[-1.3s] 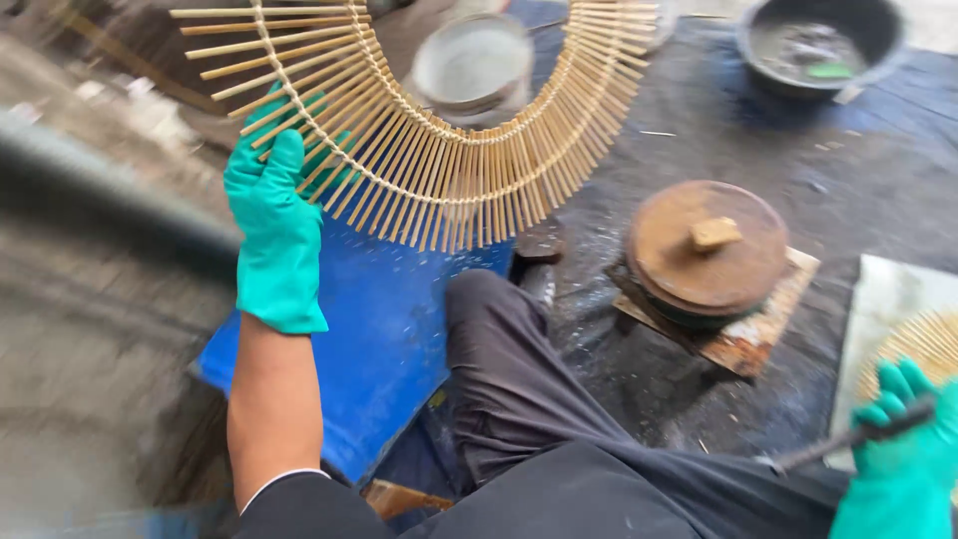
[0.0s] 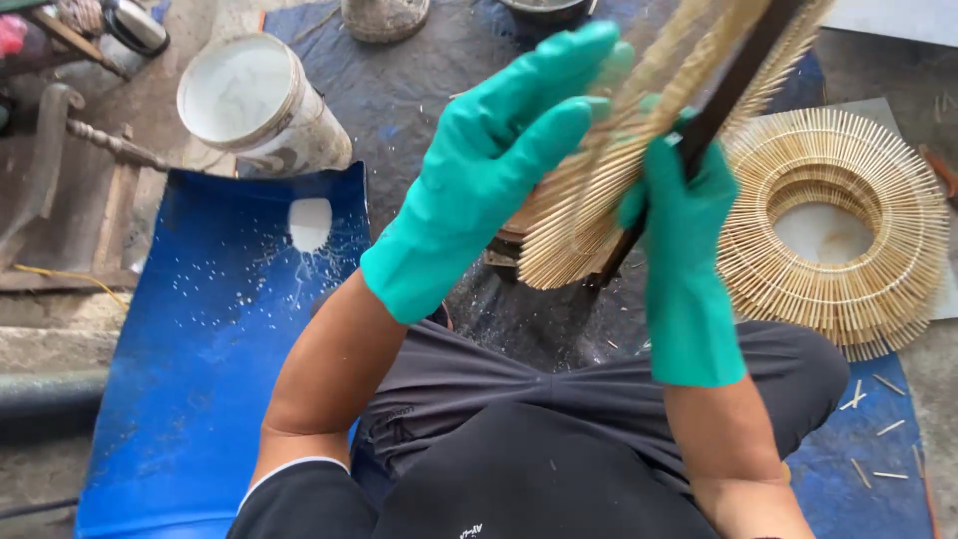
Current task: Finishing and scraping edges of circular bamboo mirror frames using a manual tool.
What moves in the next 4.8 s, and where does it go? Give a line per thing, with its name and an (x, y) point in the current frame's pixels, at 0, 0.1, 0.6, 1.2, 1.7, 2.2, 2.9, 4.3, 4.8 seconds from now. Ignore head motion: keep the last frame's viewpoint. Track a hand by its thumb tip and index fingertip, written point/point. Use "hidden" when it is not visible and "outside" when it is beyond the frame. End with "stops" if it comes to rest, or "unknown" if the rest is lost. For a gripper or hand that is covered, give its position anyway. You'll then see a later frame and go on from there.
circular bamboo mirror frame: (659, 112) (656, 120) (613, 159) (539, 183) (533, 171) (538, 183) (530, 159) (548, 162) (544, 166)
long dark metal scraping tool: (700, 132) (715, 118) (720, 157) (722, 180) (705, 179) (712, 185) (699, 172) (740, 189) (698, 249)
round brown turntable with wooden block: (521, 213) (521, 213) (521, 213) (521, 213) (521, 213) (521, 213) (521, 213) (542, 178) (535, 182)
left hand: (571, 131)/(582, 70) (536, 134)/(540, 48) (456, 229)/(476, 240) (401, 224)/(403, 224) (485, 145)/(471, 112) (482, 123)/(475, 132) (450, 138)/(451, 147) (542, 158)/(506, 134) (537, 212)/(496, 148)
right hand: (655, 140)/(656, 125) (686, 103)/(679, 91) (783, 147)/(751, 150) (722, 180)/(689, 195) (682, 177)/(687, 185) (692, 187)/(699, 193) (676, 163)/(681, 178) (729, 176)/(725, 196) (695, 224)/(713, 208)

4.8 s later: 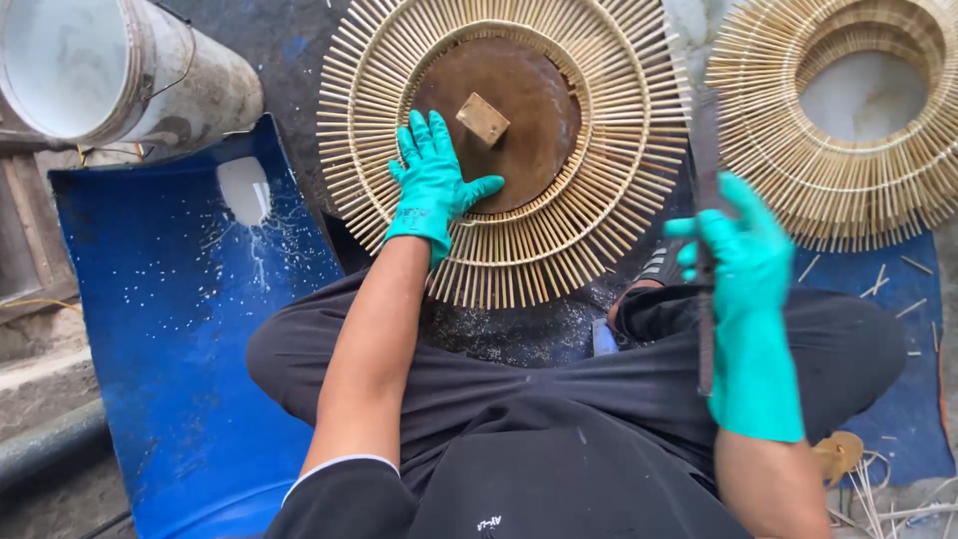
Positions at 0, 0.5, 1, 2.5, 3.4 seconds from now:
long dark metal scraping tool: (707, 240) (609, 238) (613, 253) (669, 293) (646, 278)
left hand: (501, 188)/(432, 109) (510, 196)/(436, 118) (526, 180)/(435, 130) (513, 203)/(450, 128) (511, 187)/(443, 112)
right hand: (704, 212)/(728, 174) (616, 214)/(622, 186) (620, 222)/(623, 195) (671, 253)/(669, 226) (654, 243)/(656, 221)

